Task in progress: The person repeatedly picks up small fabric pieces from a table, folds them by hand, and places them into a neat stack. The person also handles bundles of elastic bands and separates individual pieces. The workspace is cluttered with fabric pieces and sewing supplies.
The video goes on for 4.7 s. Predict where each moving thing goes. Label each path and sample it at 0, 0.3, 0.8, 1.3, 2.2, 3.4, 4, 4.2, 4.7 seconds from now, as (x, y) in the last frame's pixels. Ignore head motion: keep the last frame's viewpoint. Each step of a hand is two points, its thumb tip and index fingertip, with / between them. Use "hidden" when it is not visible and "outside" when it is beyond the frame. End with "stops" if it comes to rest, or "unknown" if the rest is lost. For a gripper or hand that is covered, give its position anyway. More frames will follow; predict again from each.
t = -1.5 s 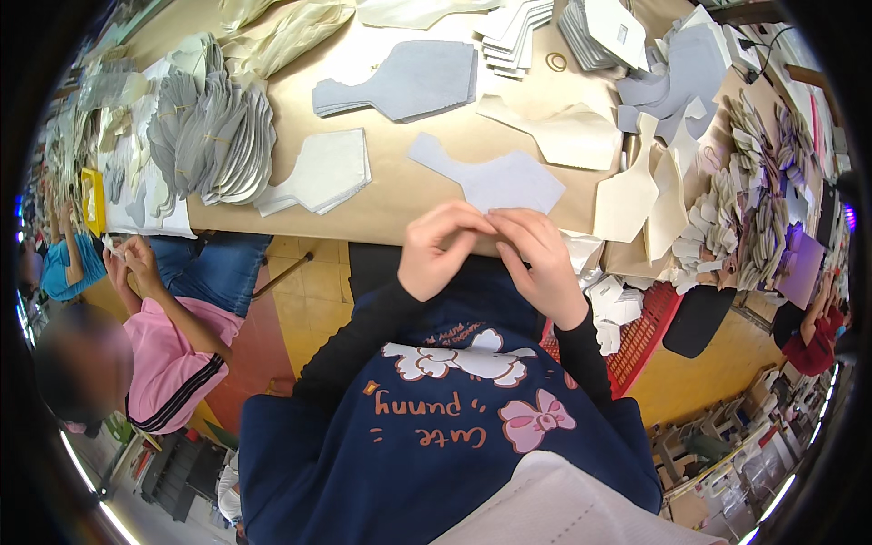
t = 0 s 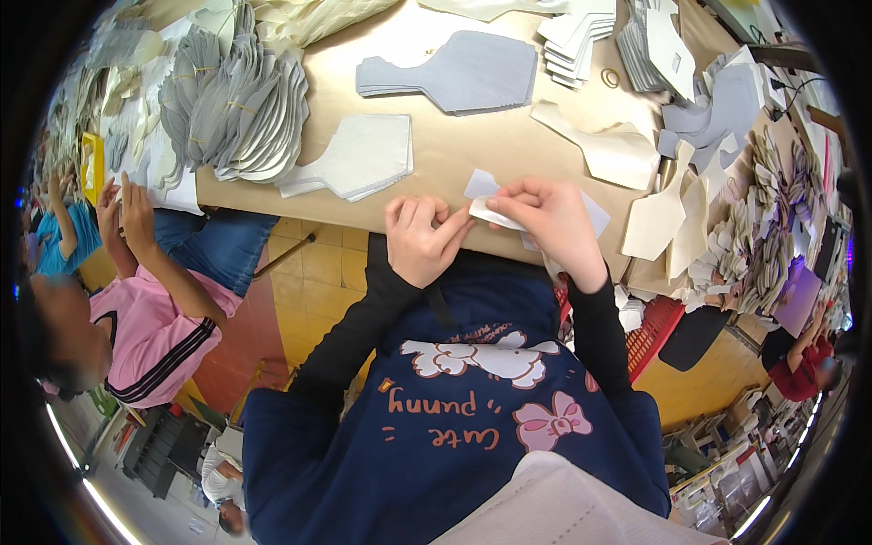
white adhesive lining piece: (501, 215) (520, 231) (522, 238) (524, 248) (546, 253) (573, 231) stops
left hand: (465, 221)/(473, 201) (462, 220)/(474, 204) (462, 219)/(471, 202) (466, 201)/(469, 189) (462, 197)/(468, 183) (506, 218)/(510, 212) (480, 199)/(490, 187) (483, 197)/(490, 186) (487, 201)/(488, 184)
right hand: (493, 199)/(495, 202) (490, 187)/(493, 191) (491, 188)/(496, 194) (488, 186)/(496, 194) (550, 260)/(543, 227) (576, 230)/(588, 193) (576, 215)/(588, 190) stops

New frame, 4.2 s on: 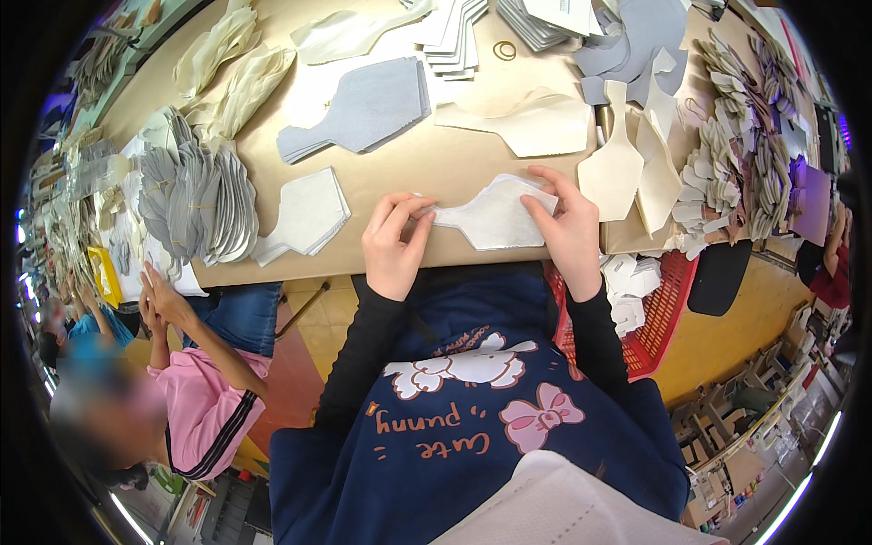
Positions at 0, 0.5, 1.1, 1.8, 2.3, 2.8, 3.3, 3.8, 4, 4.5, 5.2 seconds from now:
white adhesive lining piece: (496, 218) (497, 219) (495, 218) (524, 213) (490, 207) (490, 207) (490, 207) (490, 207) (490, 207) (465, 219) (313, 207)
left hand: (428, 213)/(430, 201) (434, 215)/(428, 200) (439, 258)/(439, 227) (507, 243)/(509, 194) (502, 237)/(514, 198) (520, 222)/(541, 185) (484, 237)/(466, 187) (429, 220)/(421, 183) (426, 217)/(424, 184) (428, 222)/(430, 199) (399, 135)/(393, 94)
right hand: (528, 200)/(534, 169) (528, 201)/(535, 172) (527, 200)/(534, 169) (535, 213)/(550, 176) (541, 227)/(554, 203) (534, 248)/(538, 224) (490, 246)/(493, 202) (479, 242)/(478, 197) (457, 262)/(454, 209) (473, 242)/(467, 197) (495, 210)/(487, 193)

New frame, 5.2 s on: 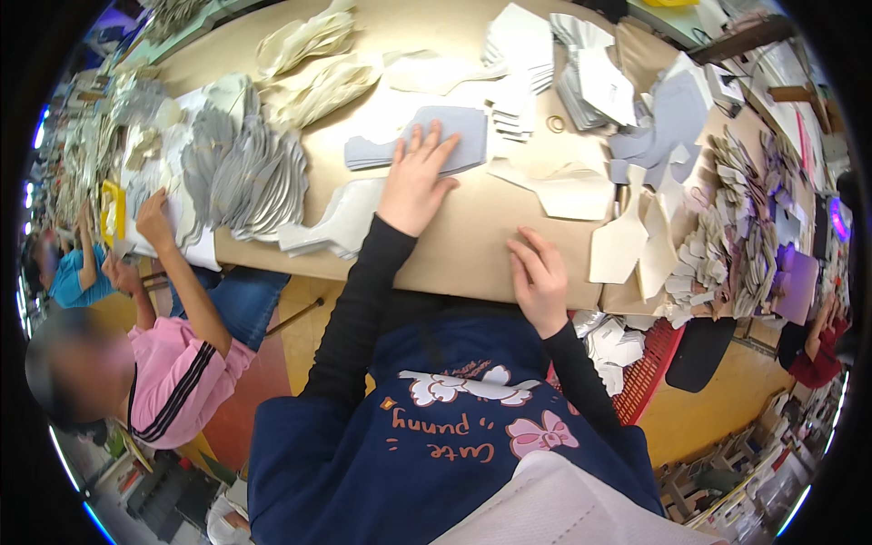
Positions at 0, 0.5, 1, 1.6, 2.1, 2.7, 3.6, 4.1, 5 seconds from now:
blue-gray fabric piece: (439, 138) (496, 249) (502, 262) (502, 262) (502, 262) (502, 262) (490, 260) (511, 239) (511, 239)
white adhesive lining piece: hidden hidden (565, 192) (580, 222) (640, 282) (624, 266) (591, 293) (459, 259) (481, 262)
left hand: (450, 173)/(455, 137) (484, 281)/(503, 267) (542, 198)/(558, 186) (544, 179)/(555, 173) (547, 181)/(558, 172) (551, 278)/(562, 225) (446, 268)/(452, 239) (430, 270)/(435, 256) (428, 268)/(435, 250)
right hand: (516, 258)/(514, 241) (593, 222)/(597, 209) (578, 171)/(570, 179) (580, 230)/(582, 238) (672, 317)/(664, 319) (640, 284)/(630, 281) (648, 301)/(639, 290) (455, 252)/(463, 260) (448, 238)/(457, 250)

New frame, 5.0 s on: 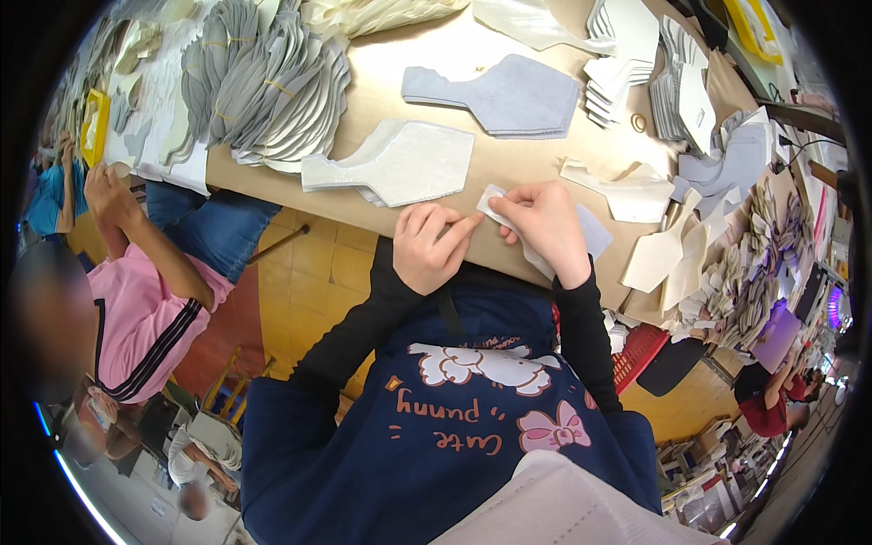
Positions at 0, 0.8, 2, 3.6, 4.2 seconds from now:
white adhesive lining piece: (523, 237) (500, 207) (508, 280) (544, 259) (558, 247)
left hand: (463, 229)/(478, 213) (476, 213)/(481, 194) (482, 218)/(474, 199) (499, 251)/(523, 245) (534, 239)/(556, 226)
right hand: (494, 202)/(499, 216) (493, 204)/(505, 221) (524, 291)/(517, 279) (566, 263)/(574, 237) (570, 265)/(584, 246)

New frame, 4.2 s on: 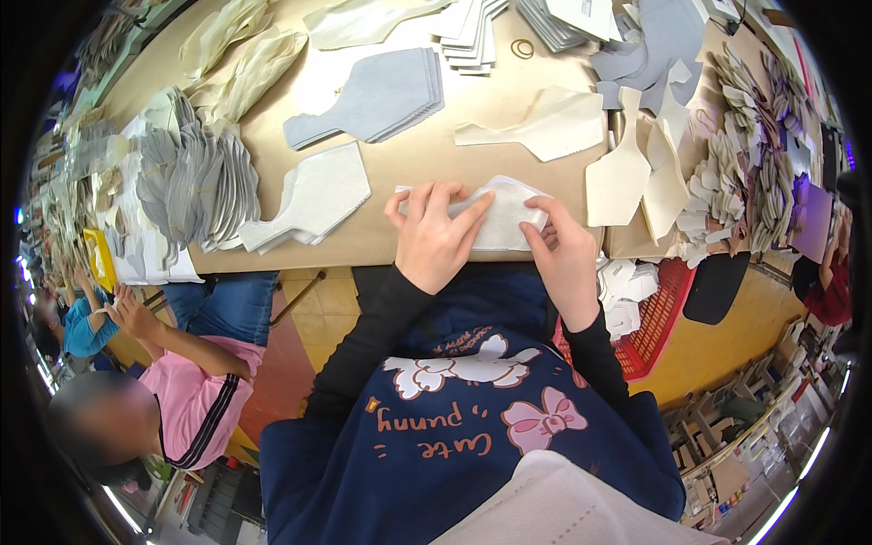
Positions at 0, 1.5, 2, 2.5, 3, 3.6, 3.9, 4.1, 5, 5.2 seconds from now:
blue-gray fabric piece: (504, 180) hidden hidden hidden (458, 262) (478, 263) (486, 267) (492, 268) (469, 267) (466, 269)
white adhesive lining piece: (504, 215) (483, 215) (463, 217) (463, 215) (471, 257) (486, 255) (492, 257) (496, 258) (476, 253) (473, 255)
left hand: (474, 217)/(489, 195) (402, 213)/(397, 180) (398, 203)/(397, 182) (415, 213)/(415, 185) (412, 208)/(420, 197) (462, 239)/(456, 200) (473, 247)/(474, 220) (481, 255)/(481, 226) (444, 224)/(439, 199) (443, 222)/(433, 194)
right hand: (525, 228)/(532, 203) (517, 222)/(522, 181) (472, 240)/(460, 202) (477, 245)/(463, 203) (473, 258)/(473, 239) (484, 242)/(491, 233) (477, 234)/(496, 231) (480, 226)/(500, 226) (459, 234)/(469, 226) (459, 237)/(466, 229)

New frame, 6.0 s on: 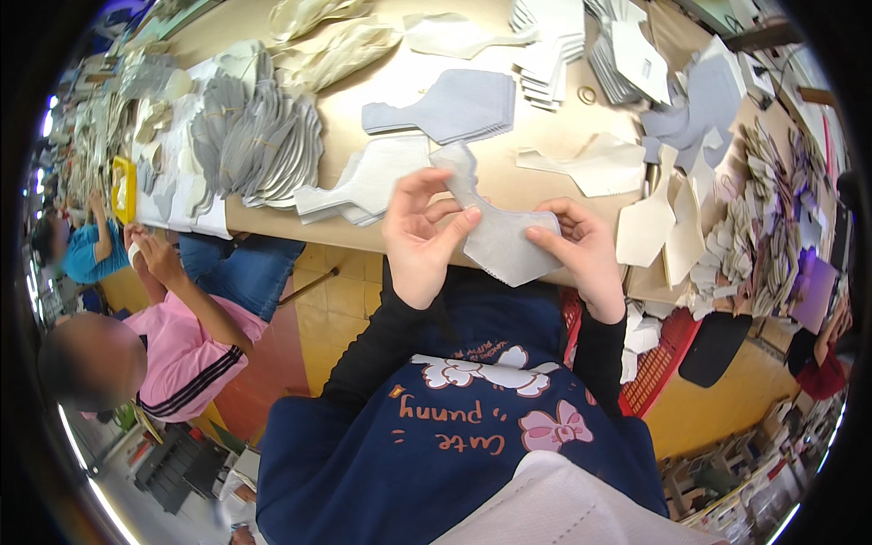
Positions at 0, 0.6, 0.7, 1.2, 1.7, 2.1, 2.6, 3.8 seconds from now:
blue-gray fabric piece: (503, 240) (487, 231) (490, 230) hidden hidden hidden hidden hidden
white adhesive lining piece: (503, 240) (488, 231) (491, 230) (497, 202) (490, 207) (380, 175) (394, 194) hidden
stack of white-lined fabric pieces: (371, 180) (371, 180) (371, 180) (371, 180) (371, 180) (371, 180) (387, 206) (402, 218)
left hand: (476, 212)/(442, 160) (417, 209)/(416, 206) (413, 204)/(418, 203) (424, 210)/(409, 200) (423, 217)/(404, 200) (325, 188)/(296, 173) (375, 210)/(356, 185) (423, 228)/(420, 182)
right hand: (522, 238)/(526, 222) (527, 205)/(525, 184) (531, 203)/(530, 181) (467, 239)/(454, 209) (476, 259)/(461, 234) (519, 224)/(521, 201) (512, 222)/(508, 206) (440, 250)/(456, 175)

